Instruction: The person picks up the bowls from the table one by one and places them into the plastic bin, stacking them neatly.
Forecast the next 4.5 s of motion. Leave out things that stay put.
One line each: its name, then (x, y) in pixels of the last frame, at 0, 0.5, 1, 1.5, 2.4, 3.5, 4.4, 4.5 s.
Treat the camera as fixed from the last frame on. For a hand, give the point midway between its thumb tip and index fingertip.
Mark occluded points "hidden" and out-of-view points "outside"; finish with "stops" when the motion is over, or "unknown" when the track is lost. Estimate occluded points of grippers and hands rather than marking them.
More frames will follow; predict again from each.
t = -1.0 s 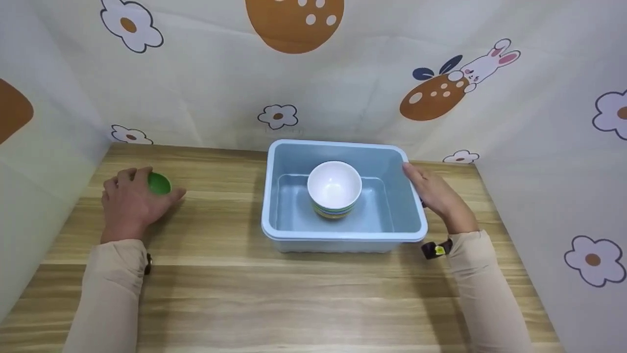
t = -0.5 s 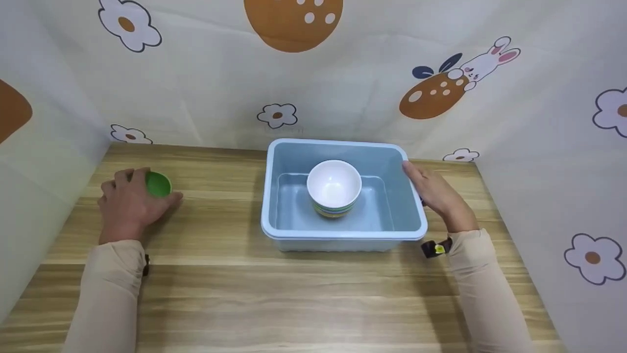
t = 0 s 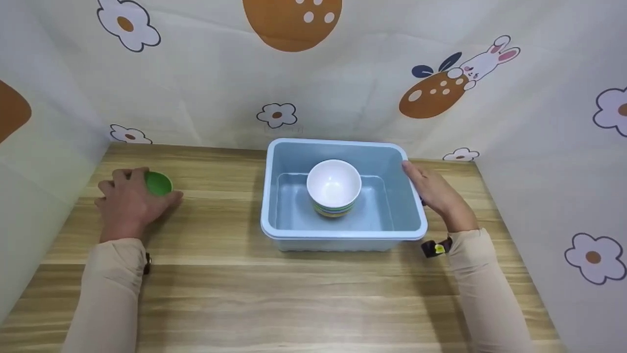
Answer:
small green bowl: (152, 186) (152, 184) (158, 176) (173, 164) (188, 150) (235, 134) (273, 127) (277, 127)
left hand: (159, 184) (158, 183) (161, 177) (179, 164) (196, 152) (244, 137) (282, 132) (285, 132)

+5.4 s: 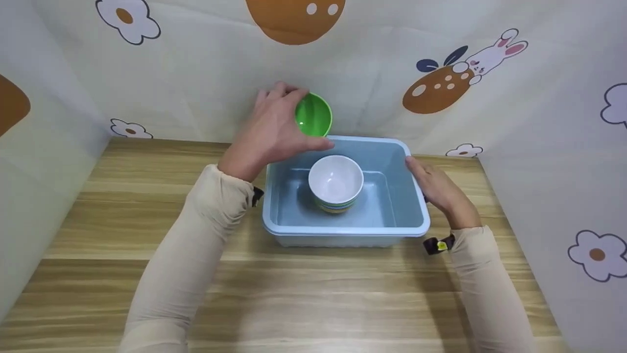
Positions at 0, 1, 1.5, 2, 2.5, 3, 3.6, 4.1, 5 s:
small green bowl: (307, 117) (337, 130) (348, 146) (348, 157) (348, 167) (343, 173) (339, 178) stops
left hand: (316, 121) (349, 134) (360, 150) (361, 162) (362, 174) (357, 179) (353, 185) (353, 188) (357, 184)

